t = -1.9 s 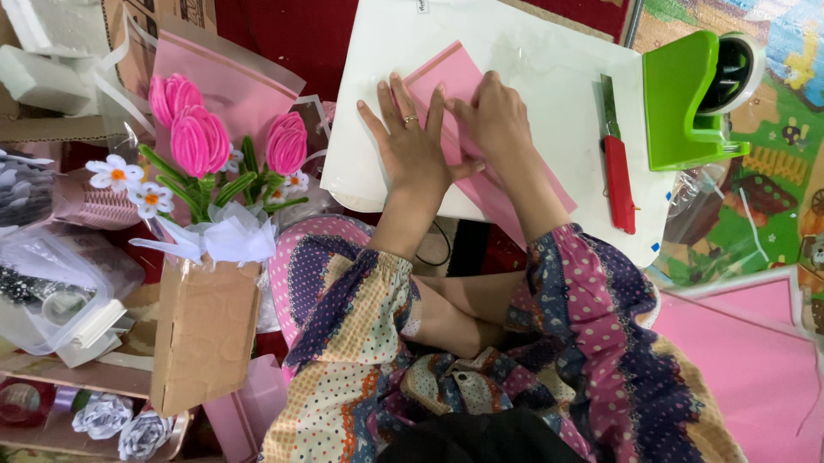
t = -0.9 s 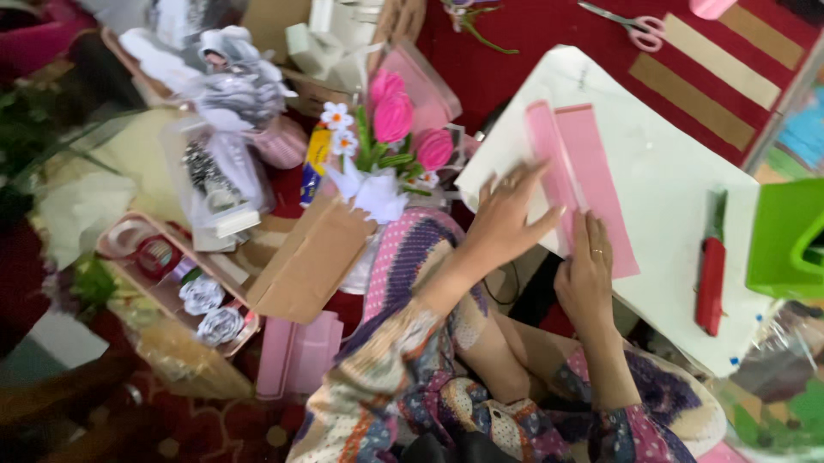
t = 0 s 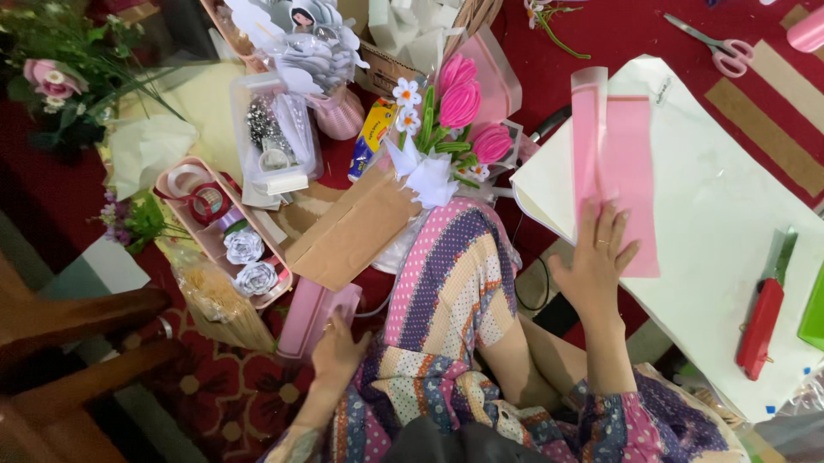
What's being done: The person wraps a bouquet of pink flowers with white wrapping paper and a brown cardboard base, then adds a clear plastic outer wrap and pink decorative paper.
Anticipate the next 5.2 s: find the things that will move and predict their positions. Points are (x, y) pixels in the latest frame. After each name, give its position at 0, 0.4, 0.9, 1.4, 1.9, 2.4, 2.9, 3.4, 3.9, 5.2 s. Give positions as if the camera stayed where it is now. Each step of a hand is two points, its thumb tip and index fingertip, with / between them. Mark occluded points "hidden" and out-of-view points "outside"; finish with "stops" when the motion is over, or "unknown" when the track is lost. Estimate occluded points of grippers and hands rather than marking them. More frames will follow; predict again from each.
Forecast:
pink wrapping paper sheet: (317, 318) (331, 332) (709, 327) (758, 274) (707, 247) (693, 236) (708, 229) (700, 226) (698, 225) (708, 242)
left hand: (373, 341)/(340, 316) (327, 341)/(324, 361) (631, 276)/(645, 273) (686, 233)/(688, 197) (662, 283)/(623, 220) (642, 306)/(673, 258) (679, 326)/(697, 261) (671, 288)/(701, 240) (683, 267)/(704, 231) (691, 262)/(712, 193)
right hand: (557, 268)/(593, 207) (576, 259)/(627, 217) (650, 383)/(631, 324) (701, 403)/(704, 348) (710, 341)/(754, 307) (745, 324)/(764, 292) (719, 332)/(743, 310) (669, 324)/(680, 296) (665, 322)/(673, 296) (810, 372)/outside

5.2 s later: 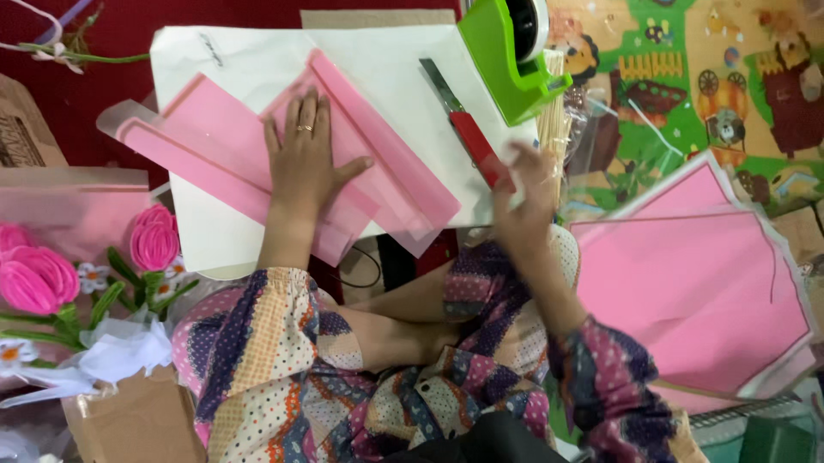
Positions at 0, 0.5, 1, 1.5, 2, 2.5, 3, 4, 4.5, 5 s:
pink wrapping paper sheet: (367, 152) (361, 154) (359, 155) (358, 162) (352, 161) (336, 157) (335, 150) (336, 154) (339, 151) (348, 151)
piece of clear tape: hidden hidden hidden (551, 111) (540, 133) (331, 144) hidden hidden hidden hidden
left hand: (377, 176)/(328, 108) (375, 170)/(320, 104) (373, 168)/(320, 105) (376, 175)/(316, 115) (373, 178)/(310, 117) (370, 178)/(282, 108) (364, 175)/(295, 114) (369, 182)/(312, 139) (371, 181)/(312, 137) (370, 197)/(315, 136)
right hand: (506, 184)/(503, 167) (560, 58)/(566, 41) (590, 75)/(604, 44) (553, 126)/(557, 126) (545, 145)/(548, 152) (335, 146)/(339, 159) (332, 151)/(338, 167) (331, 150)/(346, 176) (332, 155)/(364, 173) (354, 182)/(397, 196)

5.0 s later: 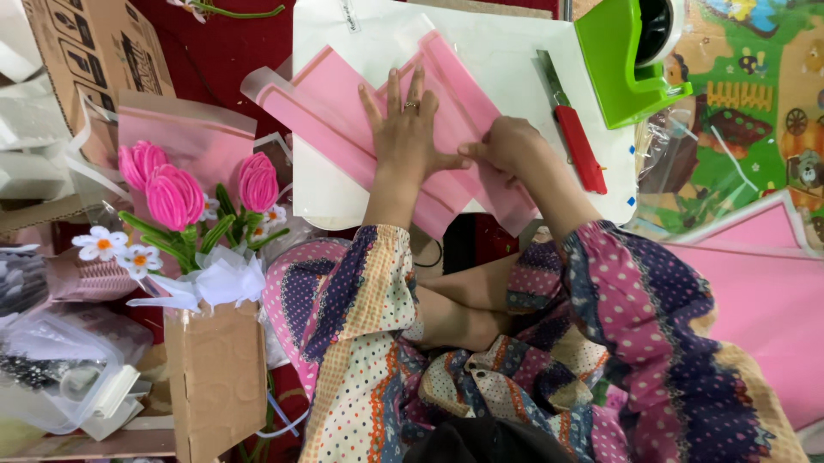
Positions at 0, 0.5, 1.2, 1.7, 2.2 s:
pink wrapping paper sheet: (461, 126) (468, 122) (465, 135) (505, 104) (427, 108)
pink flower bouquet with cardboard base: (211, 280) (211, 280) (213, 286) (175, 363) hidden
left hand: (476, 173)/(433, 107) (487, 170)/(448, 102) (221, 363)/(178, 348) outside/(118, 452) unknown
right hand: (459, 158)/(496, 177) (484, 181)/(501, 172) (522, 196)/(534, 167) (521, 189)/(518, 178) (457, 196)/(450, 180)

